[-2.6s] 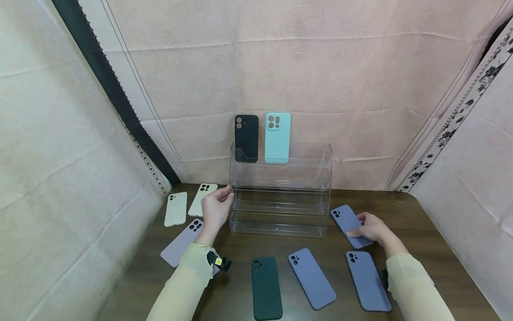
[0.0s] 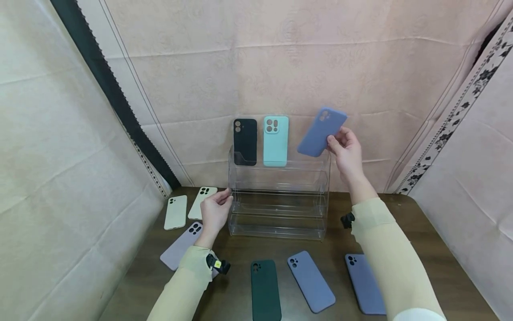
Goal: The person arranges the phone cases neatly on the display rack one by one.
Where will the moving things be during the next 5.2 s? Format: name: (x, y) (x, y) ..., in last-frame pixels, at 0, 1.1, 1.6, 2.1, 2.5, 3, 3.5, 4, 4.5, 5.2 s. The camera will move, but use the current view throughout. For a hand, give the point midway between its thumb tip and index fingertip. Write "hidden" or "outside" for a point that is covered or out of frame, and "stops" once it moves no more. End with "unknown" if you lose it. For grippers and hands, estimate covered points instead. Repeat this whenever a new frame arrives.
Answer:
blue phone case: (322, 132) (309, 139) (309, 142) stops
right hand: (328, 132) (318, 134) (318, 139) (319, 139) (319, 138) (320, 138) (322, 141) (330, 154) (336, 182) (351, 236)

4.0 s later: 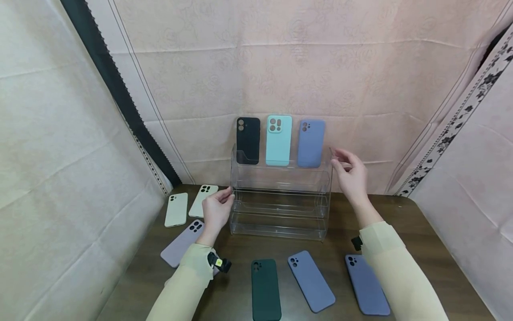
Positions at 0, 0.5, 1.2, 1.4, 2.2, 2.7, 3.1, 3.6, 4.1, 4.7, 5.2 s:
blue phone case: (367, 284) (367, 284) (367, 284) (367, 284) (367, 284) (367, 284) (367, 283) (366, 284) (367, 283) (360, 264) (343, 246)
right hand: (333, 155) (338, 183) (351, 236) (357, 248) (362, 263) (362, 266) (361, 266) (361, 266) (362, 266) (358, 243) (346, 227)

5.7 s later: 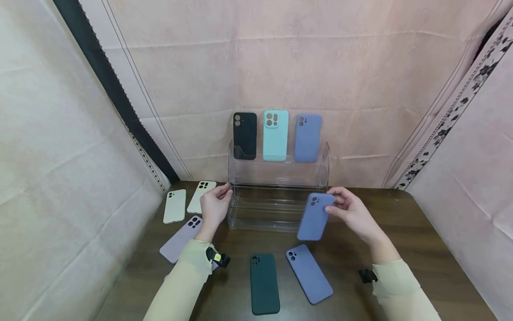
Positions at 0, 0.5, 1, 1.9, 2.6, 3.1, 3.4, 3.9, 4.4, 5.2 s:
blue phone case: (316, 217) (284, 177) (267, 154) (250, 158) (245, 163) stops
right hand: (325, 201) (296, 164) (276, 143) (256, 142) (250, 147) (248, 146) (249, 146) (251, 146) (256, 155) (263, 199)

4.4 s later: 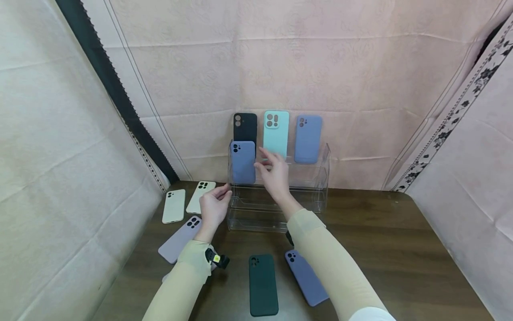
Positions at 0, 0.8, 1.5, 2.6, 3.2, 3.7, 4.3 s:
right hand: (256, 155) (263, 200) (289, 241) (301, 258) stops

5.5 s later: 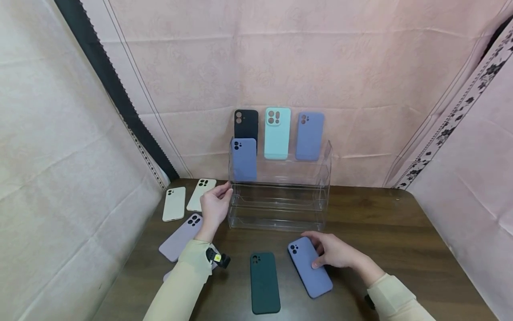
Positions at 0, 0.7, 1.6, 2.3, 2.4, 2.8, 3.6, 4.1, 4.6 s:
blue phone case: (310, 267) (306, 246) (297, 170) (285, 155) (283, 155) (280, 157) stops
right hand: (305, 250) (306, 231) (305, 163) (294, 146) (292, 146) (286, 147) (282, 151) (282, 154) (284, 155)

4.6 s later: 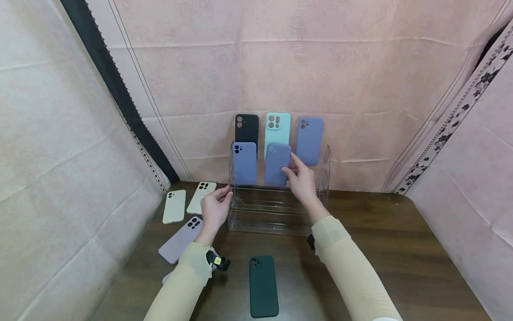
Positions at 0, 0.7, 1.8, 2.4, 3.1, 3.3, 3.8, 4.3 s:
right hand: (284, 159) (284, 160) (288, 168) (260, 248) (262, 268) (263, 270) (265, 271) (267, 269)

